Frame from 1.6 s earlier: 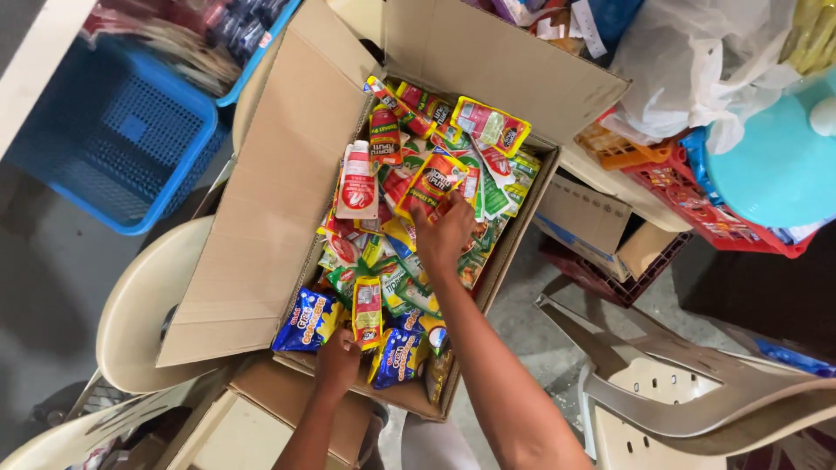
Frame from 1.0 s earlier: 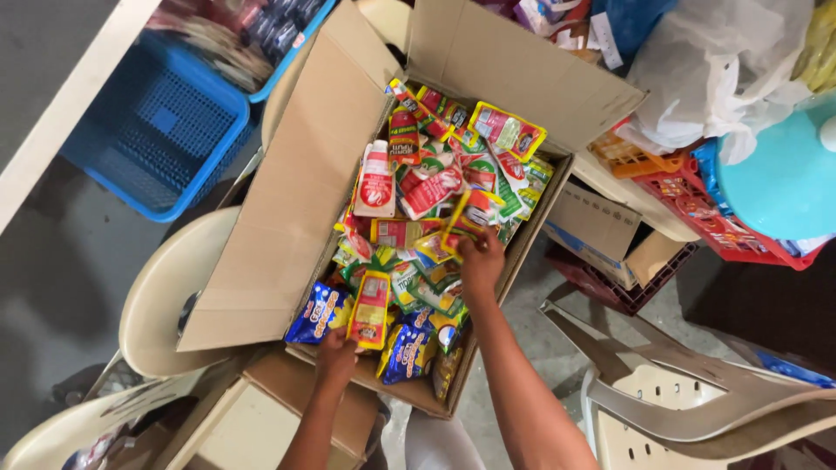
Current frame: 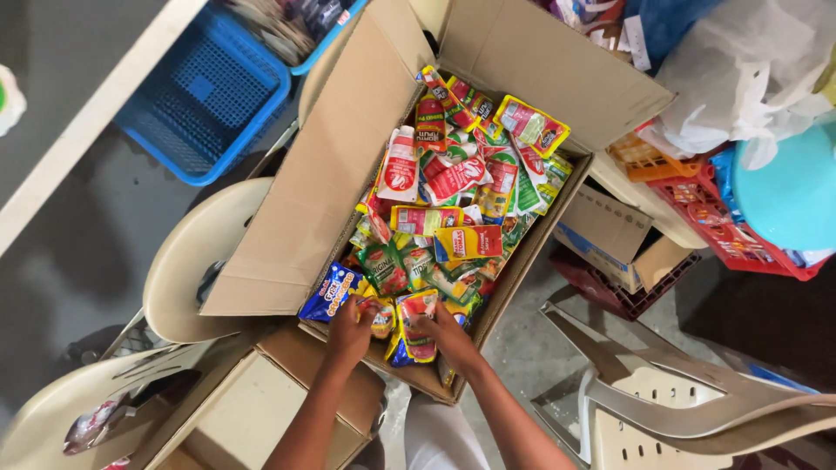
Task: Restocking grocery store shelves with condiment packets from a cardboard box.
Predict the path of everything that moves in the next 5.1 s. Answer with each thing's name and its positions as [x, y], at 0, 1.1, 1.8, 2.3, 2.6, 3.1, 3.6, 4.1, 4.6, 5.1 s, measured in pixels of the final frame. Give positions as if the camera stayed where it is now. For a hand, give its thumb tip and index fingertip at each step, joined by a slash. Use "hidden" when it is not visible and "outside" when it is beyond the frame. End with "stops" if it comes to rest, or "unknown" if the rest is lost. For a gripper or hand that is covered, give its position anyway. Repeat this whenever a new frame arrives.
red and yellow Datu Puti soy sauce pouch: [376, 316] outside hidden hidden hidden hidden hidden hidden hidden hidden
red and yellow Datu Puti soy sauce pouch: [418, 324] outside hidden hidden hidden hidden hidden hidden hidden hidden
left hand: [374, 307]/[369, 300] outside unknown
right hand: [414, 321]/[413, 301] outside unknown

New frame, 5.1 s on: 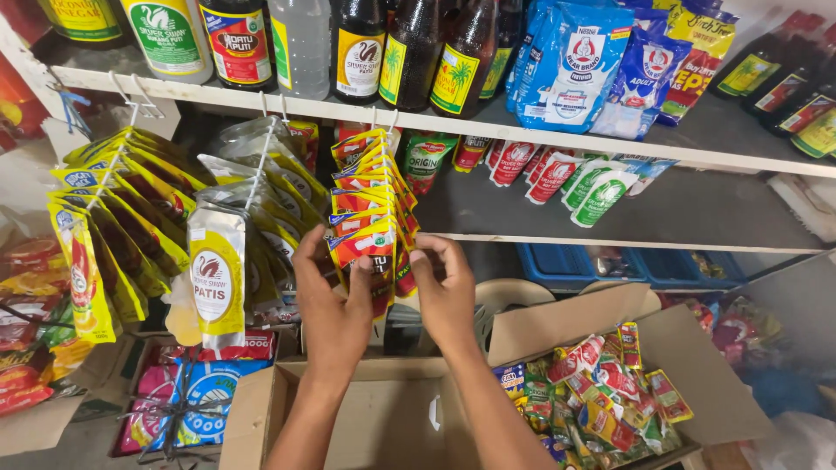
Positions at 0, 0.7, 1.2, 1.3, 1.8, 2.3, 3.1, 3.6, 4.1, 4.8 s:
red and yellow Datu Puti soy sauce pouch: hidden hidden hidden hidden hidden hidden [580, 395] [569, 406] [525, 413] [521, 381]
red and yellow Datu Puti soy sauce pouch: hidden hidden hidden hidden hidden hidden hidden hidden [534, 370] [548, 393]
yellow and red sauce pouch: hidden hidden [607, 408] [607, 408] [607, 408] [607, 408] [607, 408] [589, 427] [571, 461] [571, 461]
left hand: [364, 259]/[322, 228] [361, 281]/[346, 265] [354, 316]/[335, 307] [367, 314]/[355, 308] [384, 233]/[383, 230] [477, 364]/[476, 355] [563, 424]/[565, 414] [548, 418]/[553, 409] [513, 424]/[515, 420] [527, 395]/[521, 402]
right hand: [413, 253]/[415, 244] [405, 286]/[401, 269] [421, 302]/[420, 294] [425, 315]/[423, 307] [439, 345]/[438, 339] [475, 394]/[470, 389] [556, 442]/[552, 439] [573, 436]/[572, 437] [539, 369]/[535, 374] [549, 415]/[559, 416]

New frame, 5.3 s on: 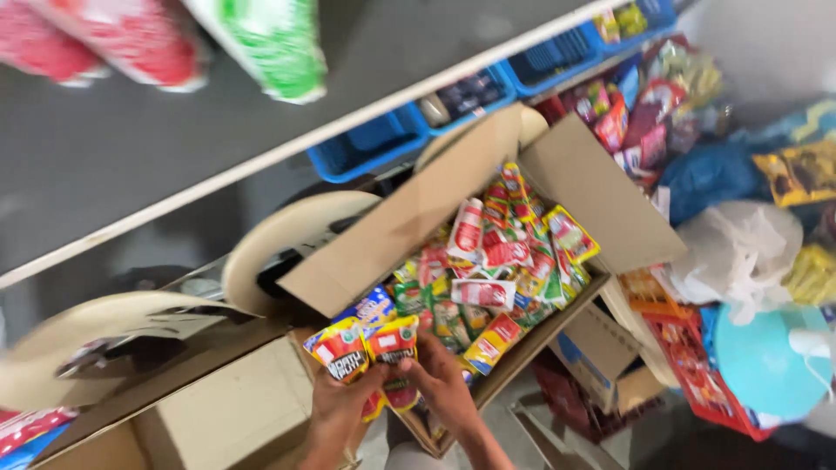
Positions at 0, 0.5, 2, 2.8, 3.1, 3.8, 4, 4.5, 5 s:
red and yellow Datu Puti soy sauce pouch: [342, 359] outside hidden hidden hidden hidden hidden hidden hidden
red and yellow Datu Puti soy sauce pouch: [396, 359] outside hidden hidden hidden hidden hidden hidden hidden
left hand: [381, 365]/[375, 351] outside unknown
right hand: [407, 359]/[408, 332] outside unknown

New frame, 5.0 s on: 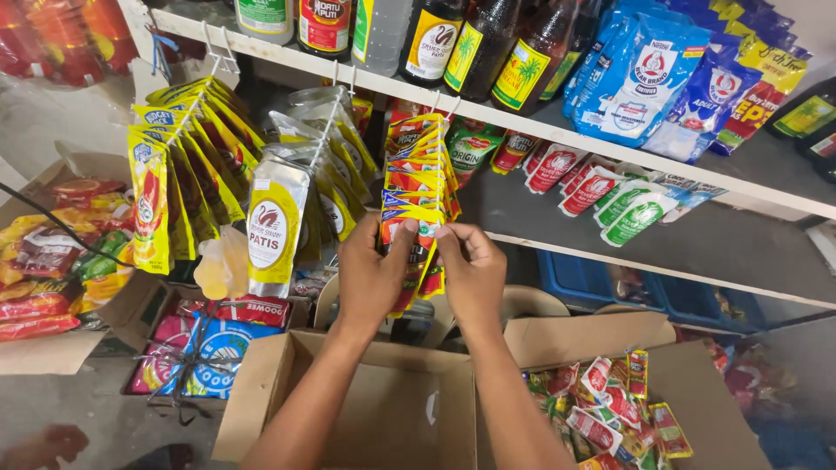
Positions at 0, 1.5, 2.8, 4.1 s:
red and yellow Datu Puti soy sauce pouch: [410, 248] [390, 275] stops
left hand: [412, 223]/[407, 228] [296, 206]/[291, 201] [327, 262]/[322, 256] [221, 259]/[222, 250]
right hand: [442, 233]/[438, 233] [385, 260]/[390, 249] [410, 243]/[408, 226] [305, 233]/[301, 226]

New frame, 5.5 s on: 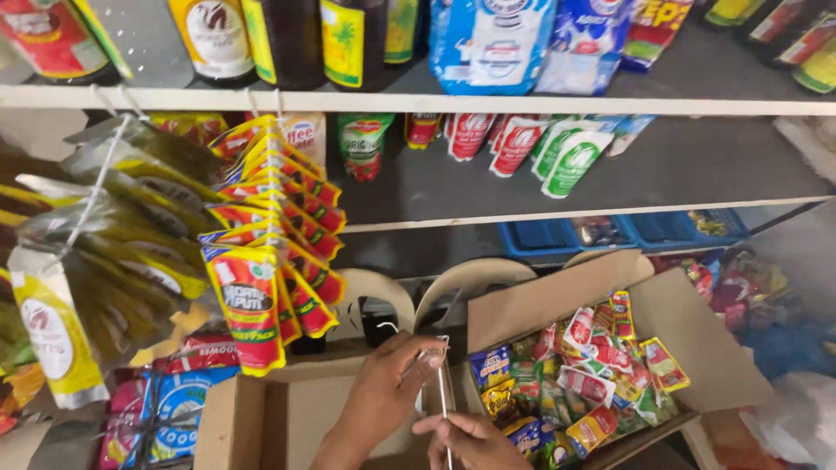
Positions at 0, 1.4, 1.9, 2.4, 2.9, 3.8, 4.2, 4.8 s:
white wire display hook: [444, 398] [610, 240] [511, 170] [503, 165] [431, 188] stops
white wire display hook: [440, 385] [460, 238] [500, 228] [505, 235] [473, 278] [545, 283] [562, 174] [570, 162]
left hand: [440, 360]/[441, 344] [473, 206]/[485, 199] [559, 230]/[545, 194] [558, 243]/[533, 195] [493, 281]/[484, 262] [544, 206]/[543, 210] [554, 158]/[567, 169] [568, 140]/[563, 141]
right hand: [440, 421]/[423, 424] [503, 188]/[497, 169] [489, 162]/[473, 152] [475, 153]/[470, 140] [495, 161]/[491, 148] [574, 231]/[570, 212] [583, 157]/[577, 158] [575, 138]/[570, 139]

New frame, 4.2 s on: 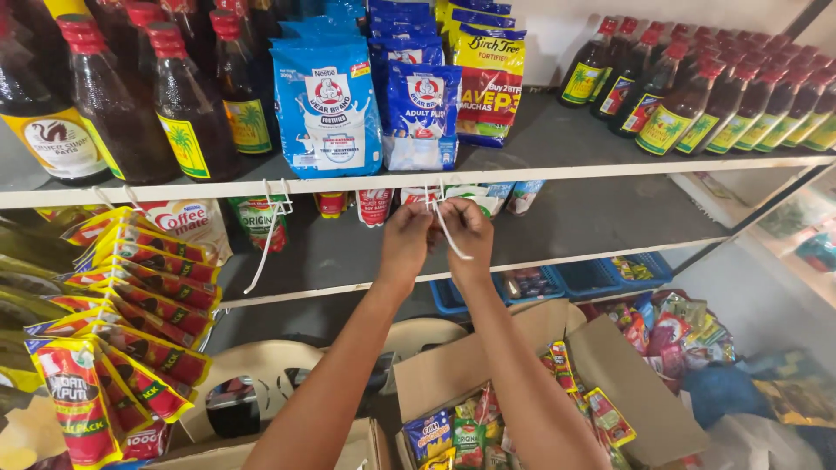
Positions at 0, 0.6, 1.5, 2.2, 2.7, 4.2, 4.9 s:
white wire display hook: [443, 225] [448, 213] [442, 224] [448, 243] stops
red and white Silver Swan pouches: hidden hidden hidden [548, 449] [548, 449] outside [332, 452]
left hand: [424, 210]/[438, 219] [431, 194]/[430, 196] [424, 201]/[427, 199] [429, 310]/[425, 302] outside outside/[510, 465] [315, 440]/[323, 439]
right hand: [445, 207]/[442, 208] [445, 194]/[442, 194] [436, 197]/[433, 196] [448, 302]/[450, 297] outside outside [341, 469]/[346, 459]

